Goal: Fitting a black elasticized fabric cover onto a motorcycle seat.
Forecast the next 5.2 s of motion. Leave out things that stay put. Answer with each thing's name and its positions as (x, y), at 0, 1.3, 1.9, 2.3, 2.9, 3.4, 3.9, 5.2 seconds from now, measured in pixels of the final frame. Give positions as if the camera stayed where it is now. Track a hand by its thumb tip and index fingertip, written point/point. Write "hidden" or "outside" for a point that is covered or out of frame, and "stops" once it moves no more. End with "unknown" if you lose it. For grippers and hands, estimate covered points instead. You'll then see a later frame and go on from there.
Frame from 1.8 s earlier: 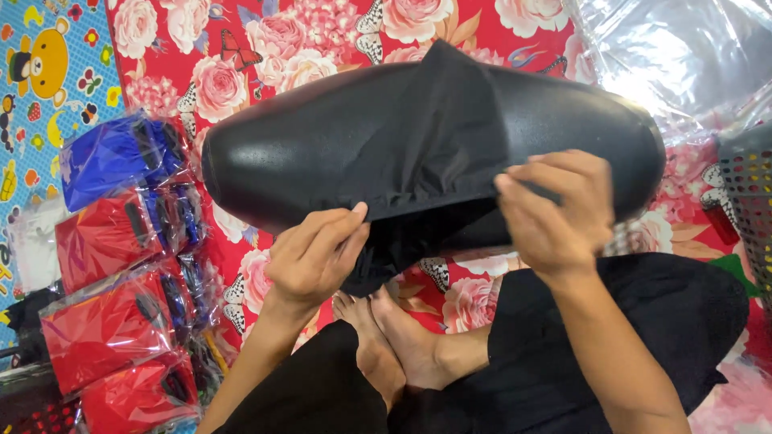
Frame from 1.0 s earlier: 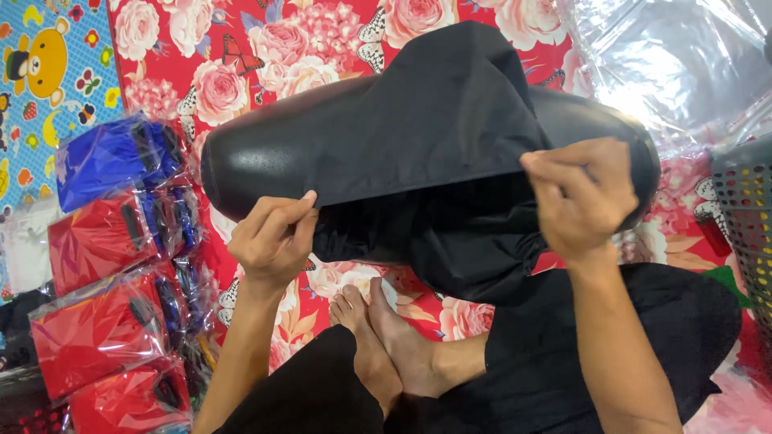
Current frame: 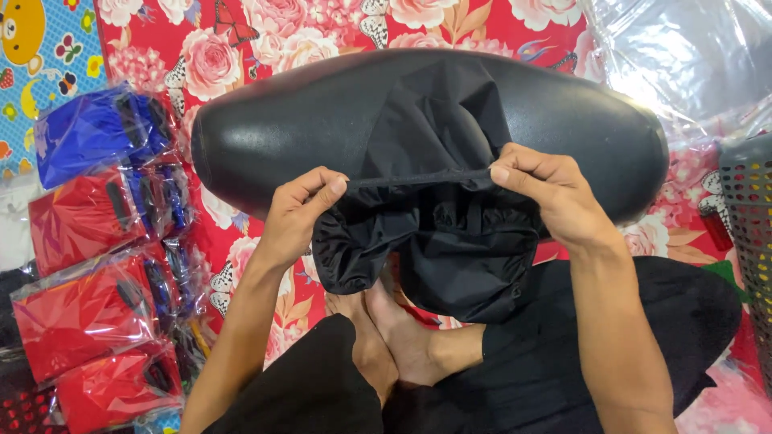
black elasticized fabric cover: (434, 187) (419, 193) (392, 186) (412, 189) (412, 192) (407, 195) (416, 217) (417, 227)
left hand: (342, 181)/(350, 197) (386, 218)/(382, 223) (360, 205)/(355, 221) (349, 202)/(342, 224) (363, 195)/(364, 200) (358, 186)/(363, 185) (354, 189)/(356, 197) (349, 187)/(349, 198)
right hand: (495, 168)/(498, 194) (455, 193)/(454, 212) (453, 186)/(440, 182) (487, 168)/(476, 172) (471, 172)/(460, 170) (453, 207)/(441, 183) (504, 147)/(455, 204) (490, 137)/(491, 206)

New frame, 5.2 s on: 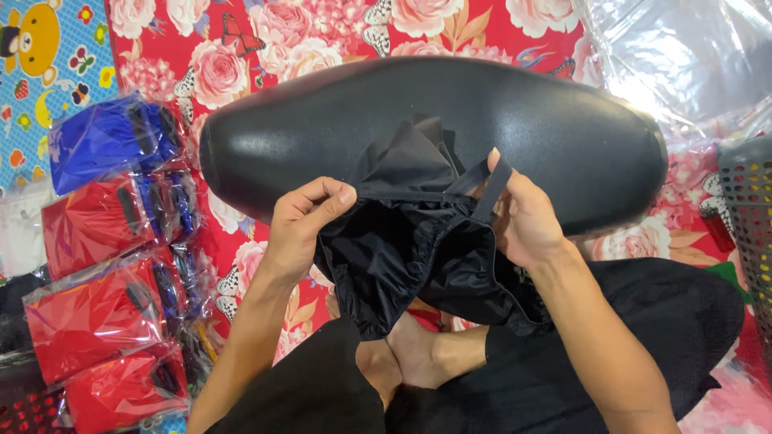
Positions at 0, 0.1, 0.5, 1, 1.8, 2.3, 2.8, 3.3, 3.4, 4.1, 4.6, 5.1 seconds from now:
black elasticized fabric cover: (416, 229) (417, 226) (418, 221) (417, 201) (395, 198) (402, 201) (406, 188) (399, 207) (398, 207) (424, 190) (440, 192) (460, 193)
black motorcycle seat: (432, 151) (432, 151) (432, 151) (432, 151) (432, 151) (432, 151) (432, 151) (432, 151) (432, 151) (432, 151) (432, 151) (405, 155)
left hand: (350, 191)/(351, 203) (355, 192)/(354, 203) (365, 211)/(366, 198) (392, 242)/(388, 214) (372, 201)/(372, 211) (361, 196)/(361, 206) (384, 223)/(383, 233) (336, 188)/(342, 199) (336, 190)/(343, 202) (347, 191)/(347, 203) (337, 194)/(333, 186) (212, 112)/(221, 109)
right hand: (486, 142)/(487, 208) (486, 145)/(491, 209) (455, 204)/(453, 204) (455, 194)/(461, 210) (448, 203)/(442, 192) (459, 197)/(460, 184) (516, 175)/(509, 189) (467, 223)/(468, 214) (488, 212)/(476, 217) (577, 168)/(549, 182) (550, 154)/(553, 163) (553, 162)/(573, 119)

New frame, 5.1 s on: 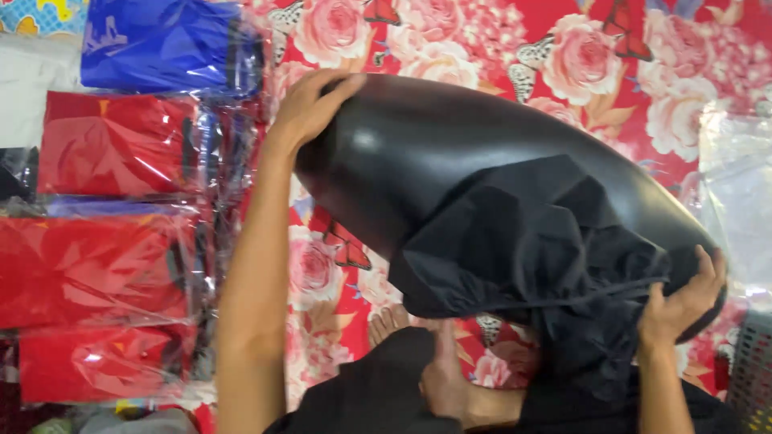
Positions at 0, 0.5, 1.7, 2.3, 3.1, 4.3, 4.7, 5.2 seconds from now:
black elasticized fabric cover: (543, 259) (538, 297) (540, 279) (549, 357) outside outside outside outside
black motorcycle seat: (501, 199) (497, 248) (509, 247) (534, 327) (526, 354) stops
left hand: (358, 82)/(351, 73) (351, 131)/(334, 131) (340, 176)/(332, 163) (344, 268)/(333, 243) outside/(513, 428) outside outside outside
right hand: (659, 277)/(701, 252) (654, 273)/(683, 241) (629, 255)/(634, 192) (634, 324)/(642, 257) (743, 433)/outside outside outside outside

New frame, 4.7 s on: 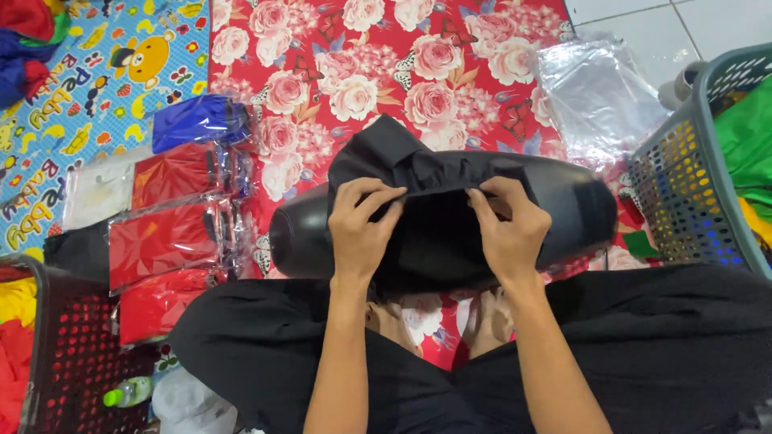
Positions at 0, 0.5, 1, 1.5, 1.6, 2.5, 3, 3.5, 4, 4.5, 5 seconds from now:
black elasticized fabric cover: (422, 205) (400, 196) (396, 195) (400, 194) (400, 194) (422, 240) (426, 239) (416, 233) (401, 220) (410, 217) (425, 219)
left hand: (398, 196)/(401, 189) (400, 196)/(399, 201) (395, 206)/(393, 215) (392, 205)/(389, 216) (385, 203)/(382, 214) (386, 220)/(392, 241) (375, 220)/(383, 238) (393, 225)/(393, 219) (397, 213)/(403, 213) (375, 208)/(383, 210) (371, 208)/(382, 212)
right hand: (476, 188)/(484, 185) (454, 200)/(443, 199) (469, 193)/(458, 204) (476, 191)/(464, 200) (481, 184)/(469, 193) (469, 214)/(464, 232) (476, 212)/(475, 226) (462, 207)/(455, 200) (429, 200)/(424, 208) (463, 194)/(453, 203) (501, 174)/(494, 188)

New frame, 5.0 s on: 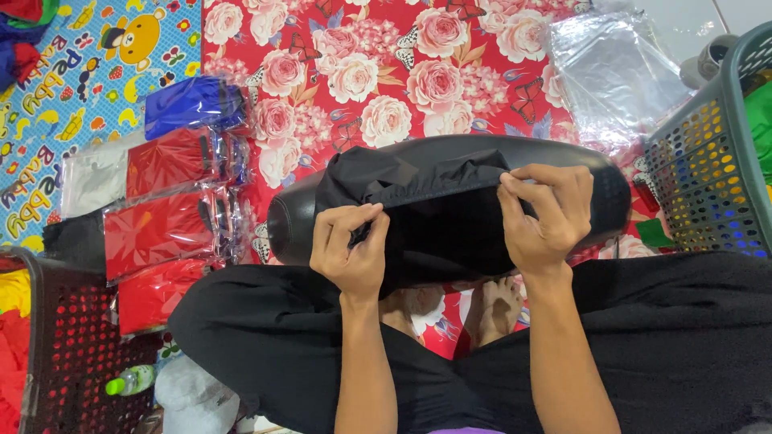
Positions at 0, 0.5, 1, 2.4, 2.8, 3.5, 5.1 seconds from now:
black elasticized fabric cover: (425, 211) (423, 210) (417, 211) (404, 229) (402, 222) (416, 216) (404, 217)
left hand: (367, 199)/(378, 204) (366, 198)/(378, 205) (392, 203)/(399, 192) (397, 215)/(394, 204) (425, 226)/(406, 199) (360, 195)/(363, 199) (382, 123)/(376, 121)
right hand: (509, 162)/(500, 178) (501, 168)/(496, 181) (478, 183)/(474, 178) (453, 208)/(445, 199) (456, 188)/(446, 201) (490, 167)/(482, 176) (493, 167)/(496, 169)

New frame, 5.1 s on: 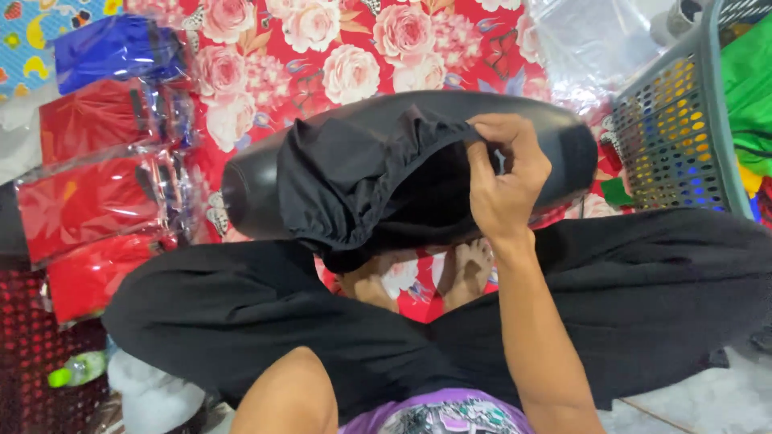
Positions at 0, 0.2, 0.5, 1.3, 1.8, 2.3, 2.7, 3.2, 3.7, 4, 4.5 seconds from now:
black elasticized fabric cover: (380, 181) (374, 179) (370, 178) (385, 184) (399, 181) (400, 176) (402, 180) (395, 192) (390, 192) (385, 197) (387, 187)
left hand: (351, 70)/(343, 68) (335, 87)/(329, 88) unknown
right hand: (478, 123)/(482, 125) (479, 122)/(481, 126) (476, 122)/(478, 123) (468, 121)/(474, 123) (466, 124)/(463, 132) (473, 124)/(466, 139) (494, 112)/(494, 127) (440, 150)/(435, 152) (462, 132)/(457, 147) (440, 142)/(439, 140) (448, 140)/(436, 158)

